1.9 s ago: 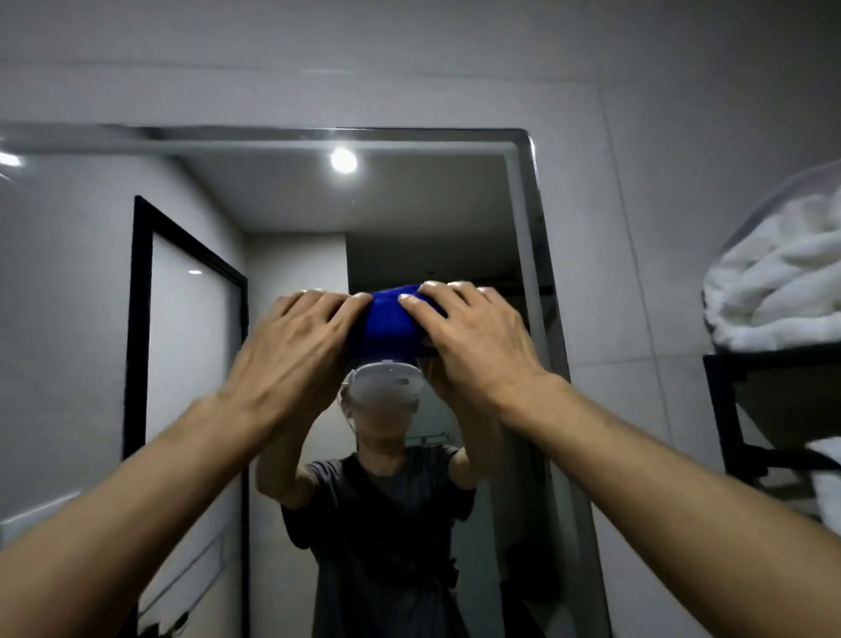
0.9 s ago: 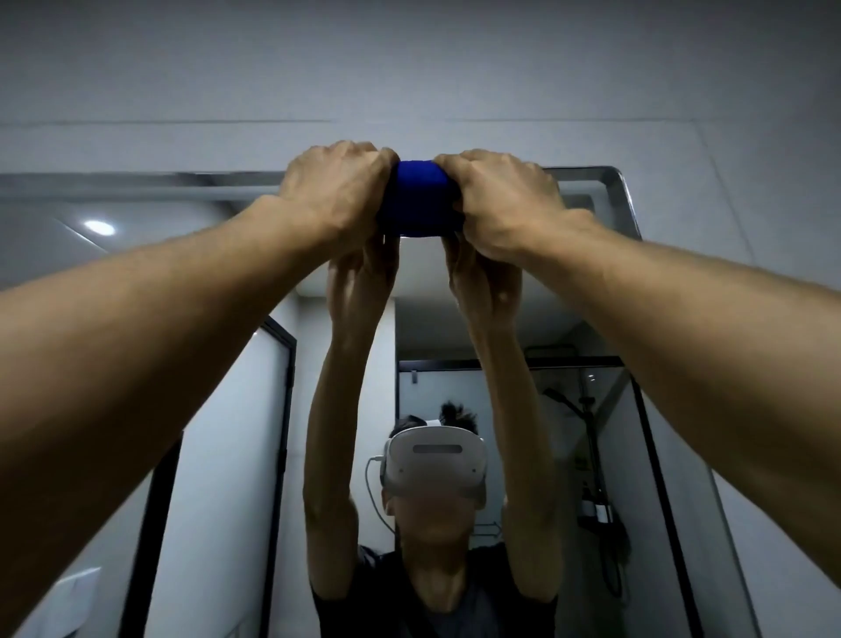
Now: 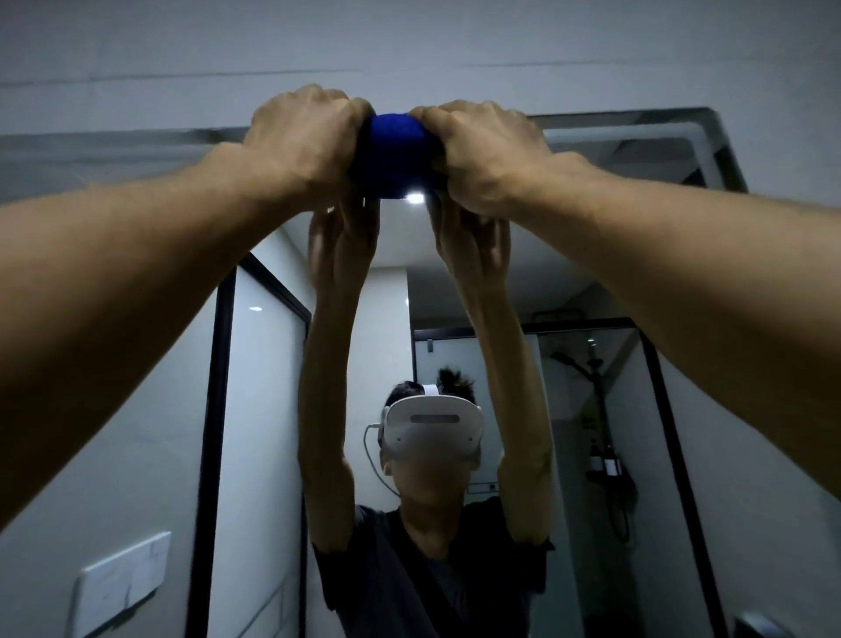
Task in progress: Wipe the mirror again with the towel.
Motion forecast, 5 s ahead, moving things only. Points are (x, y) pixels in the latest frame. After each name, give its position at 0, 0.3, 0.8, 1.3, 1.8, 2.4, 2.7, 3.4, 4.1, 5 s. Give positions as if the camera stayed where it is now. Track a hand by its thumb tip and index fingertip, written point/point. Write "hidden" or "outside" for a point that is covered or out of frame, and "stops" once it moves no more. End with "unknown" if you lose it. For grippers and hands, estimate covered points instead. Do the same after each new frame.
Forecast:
blue towel: (396, 151) (398, 188) (416, 359) outside outside outside outside (392, 291) (389, 159) (259, 150)
left hand: (349, 162)/(365, 108) (352, 203)/(366, 147) (358, 380)/(368, 322) outside outside outside outside (328, 322)/(351, 251) (343, 183)/(357, 127) (213, 174)/(233, 119)
right hand: (432, 155)/(414, 118) (441, 192)/(416, 150) (466, 381)/(447, 314) outside/(482, 635) outside outside outside (455, 314)/(428, 238) (440, 161)/(417, 124) (306, 152)/(288, 119)

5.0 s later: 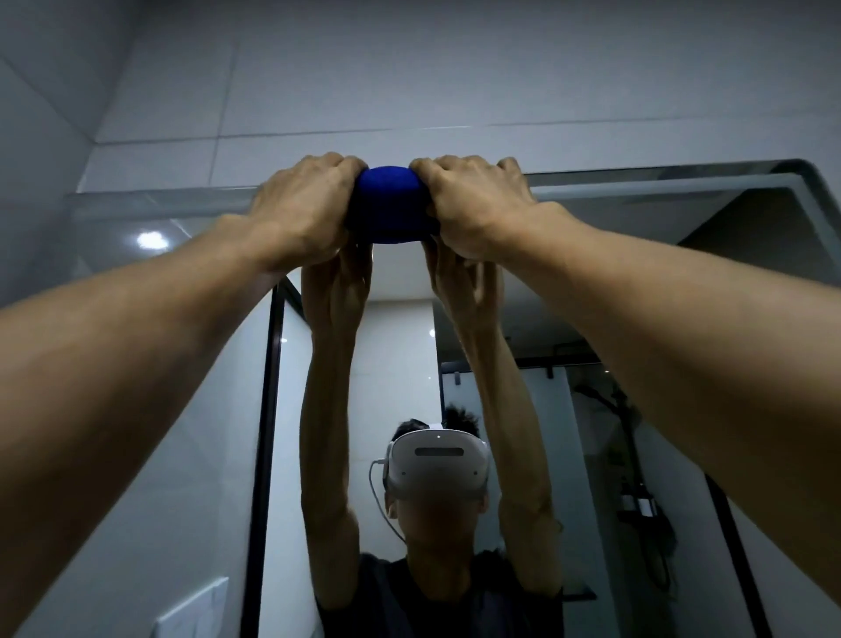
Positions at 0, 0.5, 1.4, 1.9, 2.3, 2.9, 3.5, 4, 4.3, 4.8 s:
blue towel: (389, 201) (393, 255) outside outside outside outside (414, 366) (409, 235) (406, 202) (360, 201)
left hand: (346, 224)/(366, 174) (354, 272)/(361, 224) outside outside unknown
right hand: (436, 204)/(416, 173) (433, 265)/(420, 223) outside outside outside outside (478, 389)/(451, 329) (453, 237)/(429, 198) (445, 202)/(431, 180) (405, 206)/(388, 176)

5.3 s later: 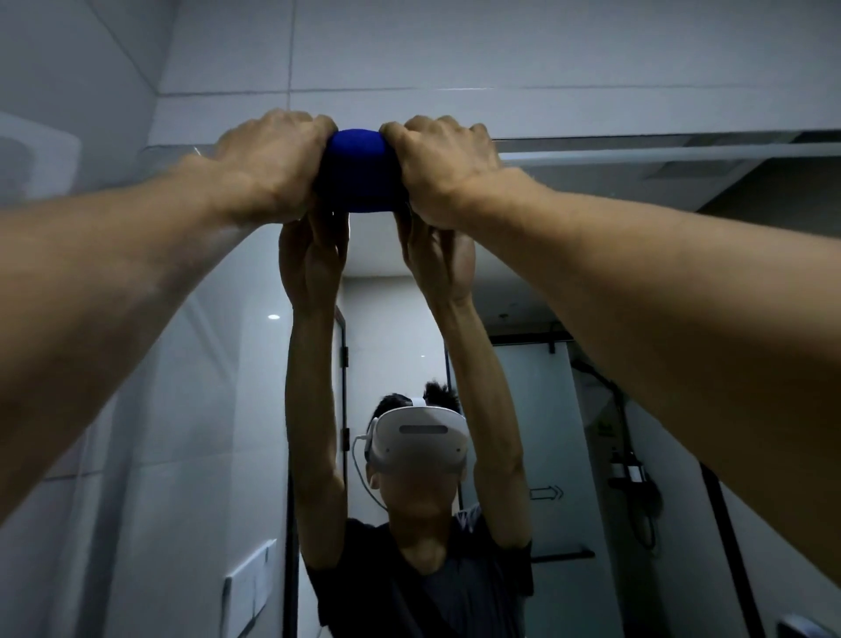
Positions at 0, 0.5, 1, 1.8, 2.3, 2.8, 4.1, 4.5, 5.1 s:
blue towel: (359, 167) (362, 196) (370, 342) outside outside outside (373, 196) (367, 162) (251, 170)
left hand: (319, 184)/(333, 136) (319, 221)/(329, 170) (312, 362)/(320, 308) outside outside outside (321, 213)/(338, 148) (319, 194)/(335, 128) (199, 186)/(219, 140)
right hand: (404, 168)/(389, 133) (407, 203)/(392, 164) (430, 351)/(413, 299) outside outside outside (414, 205)/(393, 151) (408, 172)/(390, 121) (288, 177)/(277, 128)

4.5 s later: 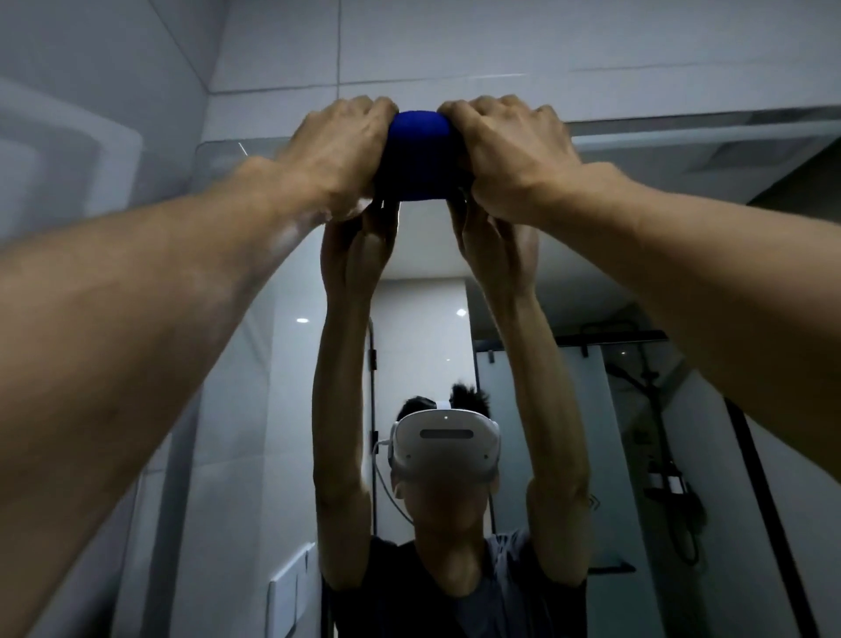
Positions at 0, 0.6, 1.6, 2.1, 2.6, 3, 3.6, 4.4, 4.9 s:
blue towel: (422, 151) (305, 162) (257, 228) (219, 423) outside outside outside (228, 367) (247, 204)
left hand: (372, 186)/(389, 116) (253, 180)/(273, 133) (203, 259)/(209, 197) (155, 461)/(166, 372) outside outside outside (160, 380)/(174, 328) (183, 208)/(188, 165)
right hand: (467, 160)/(447, 107) (342, 168)/(331, 119) (292, 245)/(280, 181) (286, 460)/(272, 383) outside outside outside (288, 388)/(258, 315) (290, 216)/(276, 158)

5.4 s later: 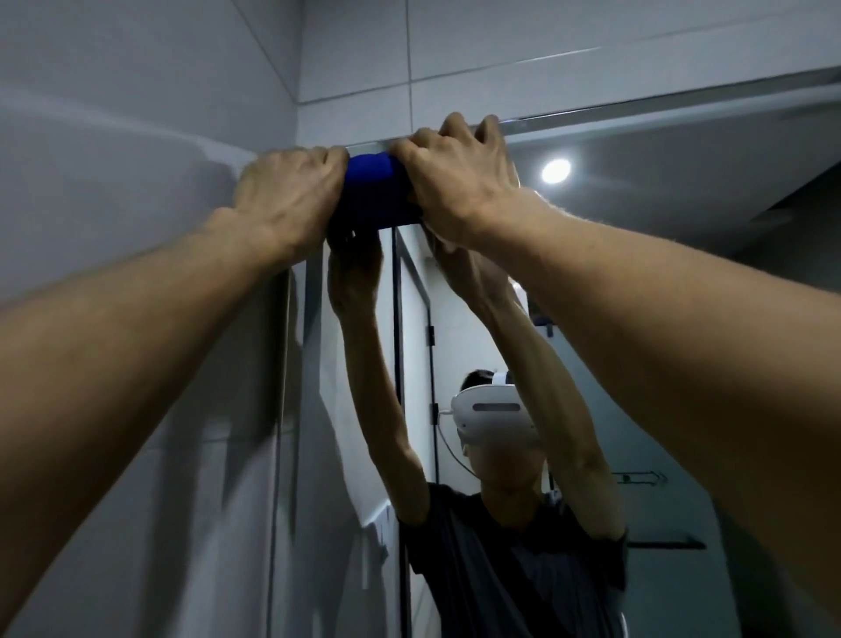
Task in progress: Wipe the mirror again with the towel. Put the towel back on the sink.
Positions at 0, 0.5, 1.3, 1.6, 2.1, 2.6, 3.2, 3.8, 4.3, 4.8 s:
blue towel: (373, 188) (507, 269) outside outside hidden hidden hidden hidden hidden hidden
left hand: (322, 207)/(333, 158) (452, 297)/(465, 243) outside outside unknown
right hand: (413, 195)/(399, 141) (569, 274)/(540, 217) outside unknown

